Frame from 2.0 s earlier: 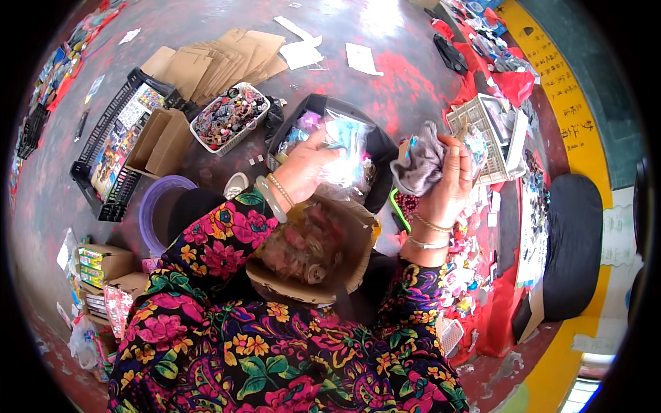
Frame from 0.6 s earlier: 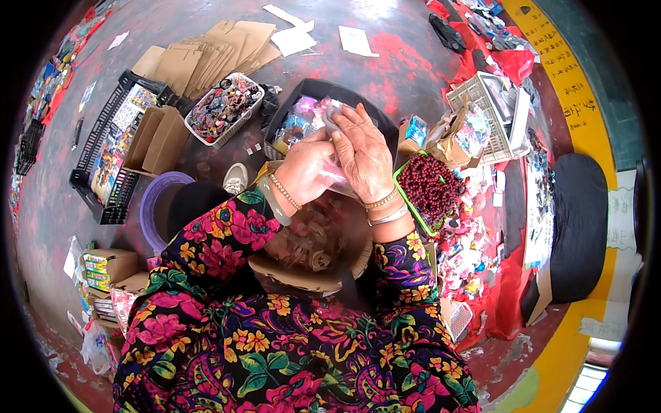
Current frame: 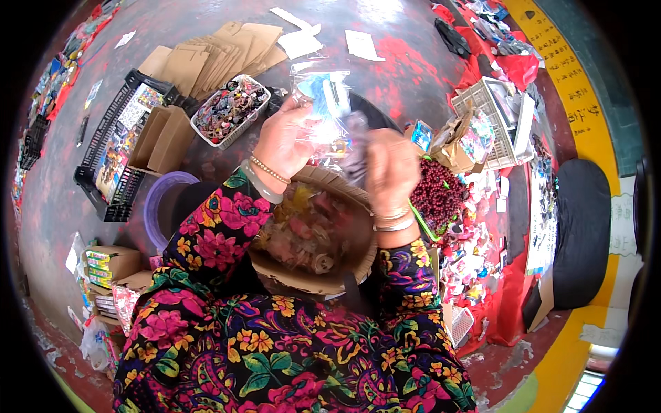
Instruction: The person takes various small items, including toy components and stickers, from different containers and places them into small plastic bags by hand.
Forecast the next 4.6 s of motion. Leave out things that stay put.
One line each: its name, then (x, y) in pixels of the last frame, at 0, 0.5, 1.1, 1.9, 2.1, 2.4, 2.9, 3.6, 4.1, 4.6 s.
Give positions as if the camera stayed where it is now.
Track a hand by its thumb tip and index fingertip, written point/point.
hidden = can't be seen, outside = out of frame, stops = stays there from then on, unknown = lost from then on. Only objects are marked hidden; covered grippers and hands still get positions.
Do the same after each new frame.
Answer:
gray-purple cloth: (356, 150) (367, 122) (402, 171) (405, 162) (348, 133) (368, 123) (385, 172) hidden hidden hidden
clear packet with blue item: (323, 100) (351, 145) (366, 146) (352, 119) (357, 140) (364, 173) (364, 116) (349, 212) hidden hidden
clear packet with pink item: (339, 172) (352, 176) hidden hidden hidden hidden (341, 122) (336, 110) (338, 121) (344, 128)
left hand: (309, 106)/(319, 94) (350, 143)/(361, 122) (351, 145)/(365, 141) (337, 136)/(339, 105) (353, 157)/(358, 123) (360, 173)/(368, 138) (345, 135)/(350, 102) (326, 106)/(345, 96) (336, 118)/(349, 103) (343, 127)/(354, 110)
right hand: (375, 144)/(378, 134) (373, 128)/(380, 106) (409, 132)/(403, 130) (427, 139)/(418, 129) (368, 147)/(370, 124) (384, 129)/(384, 118) (397, 137)/(390, 139) (362, 214)/(360, 215) (344, 236)/(348, 234) (332, 241)/(334, 236)

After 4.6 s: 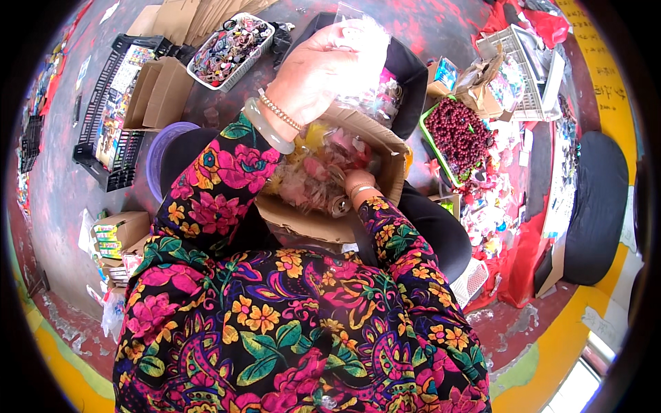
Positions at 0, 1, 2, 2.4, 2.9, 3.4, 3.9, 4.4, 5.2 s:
gray-purple cloth: hidden hidden (441, 86) (369, 47) (373, 133) (445, 125) (440, 102) (393, 44) (396, 50)
clear packet with pink item: (362, 54) (355, 56) (384, 74) (365, 52) (334, 21) (396, 53) (367, 56) (376, 113) (373, 85)
left hand: (361, 52)/(374, 34) (341, 38)/(363, 28) (377, 70)/(395, 56) (354, 57)/(376, 52) (304, 14)/(333, 2) (350, 35)/(363, 31) (362, 55)/(377, 50) (388, 88)/(404, 68) (374, 78)/(393, 62)
right hand: (349, 181)/(350, 176) (362, 149)/(362, 147) (447, 78)/(441, 69) (376, 75)/(373, 47) (402, 89)/(391, 85) (382, 92)/(386, 85) (496, 89)/(483, 76) (392, 77)/(399, 45) (402, 87)/(403, 58)

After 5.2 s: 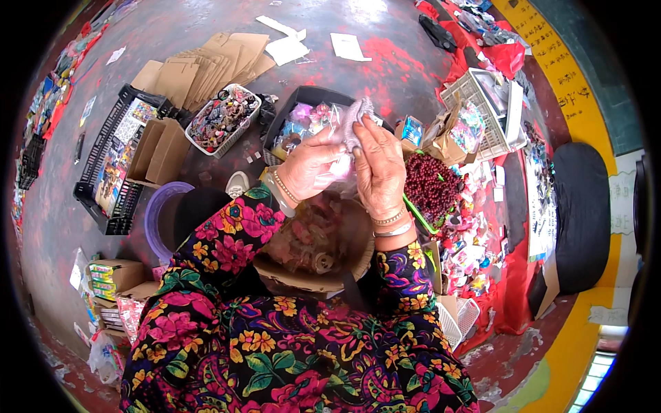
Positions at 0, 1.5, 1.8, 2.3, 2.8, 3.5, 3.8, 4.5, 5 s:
gray-purple cloth: (356, 120) (379, 196) hidden hidden hidden hidden hidden hidden hidden
clear packet with pink item: (342, 150) (355, 147) (304, 213) hidden hidden hidden hidden hidden hidden
clear packet with red item: hidden hidden hidden hidden hidden (306, 152) (306, 152) (305, 150) (319, 142)
left hand: (341, 144)/(356, 129) (291, 86)/(308, 75) (204, 65)/(232, 49) (222, 88)/(242, 64) (237, 83)/(263, 69) (218, 106)/(246, 92) (220, 113)/(246, 101) (234, 113)/(258, 108) (239, 117)/(263, 109)
right hand: (363, 149)/(362, 126) (375, 166)/(372, 165) (317, 218)/(319, 219) (289, 236)/(292, 235) (291, 245)/(282, 234) (345, 159)/(347, 144) (329, 159)/(332, 143) (312, 172)/(318, 164) (329, 162)/(337, 159)

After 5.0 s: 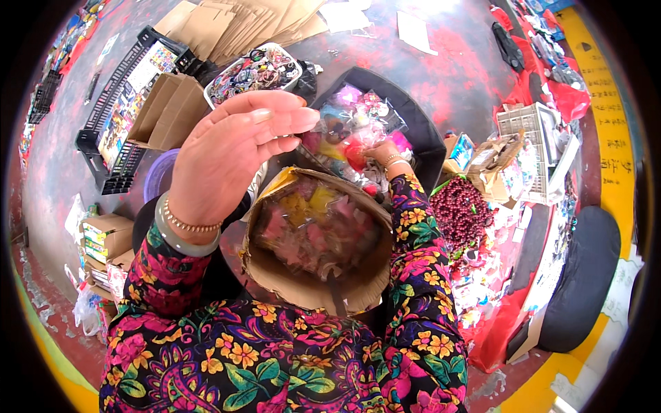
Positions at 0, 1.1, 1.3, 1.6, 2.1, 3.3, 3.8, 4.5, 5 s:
gray-purple cloth: hidden (390, 221) (406, 232) (422, 225) (406, 215) (423, 212) (370, 222) (400, 145) (415, 192)
clear packet with red item: (356, 154) (325, 181) (310, 139) (318, 150) (364, 191) (342, 211) (341, 217) (338, 327) (360, 353)
clear packet with yellow ring: hidden (382, 175) (405, 177) (433, 174) (425, 150) (438, 147) (382, 137) (386, 179) (387, 206)
left hand: (250, 109)/(290, 101) (365, 118)/(376, 94) (346, 94)/(351, 71) (339, 92)/(344, 72) (346, 125)/(374, 108) (352, 115)/(365, 102) (359, 126)/(378, 110) (386, 182)/(409, 155) (384, 196)/(407, 181)
right hand: (362, 153)/(371, 151) (405, 181)/(398, 168) (434, 177)/(419, 167) (472, 178)/(454, 160) (464, 171)/(436, 154) (450, 188)/(460, 177) (396, 183)/(397, 162) (373, 188)/(383, 148) (435, 152)/(435, 144)

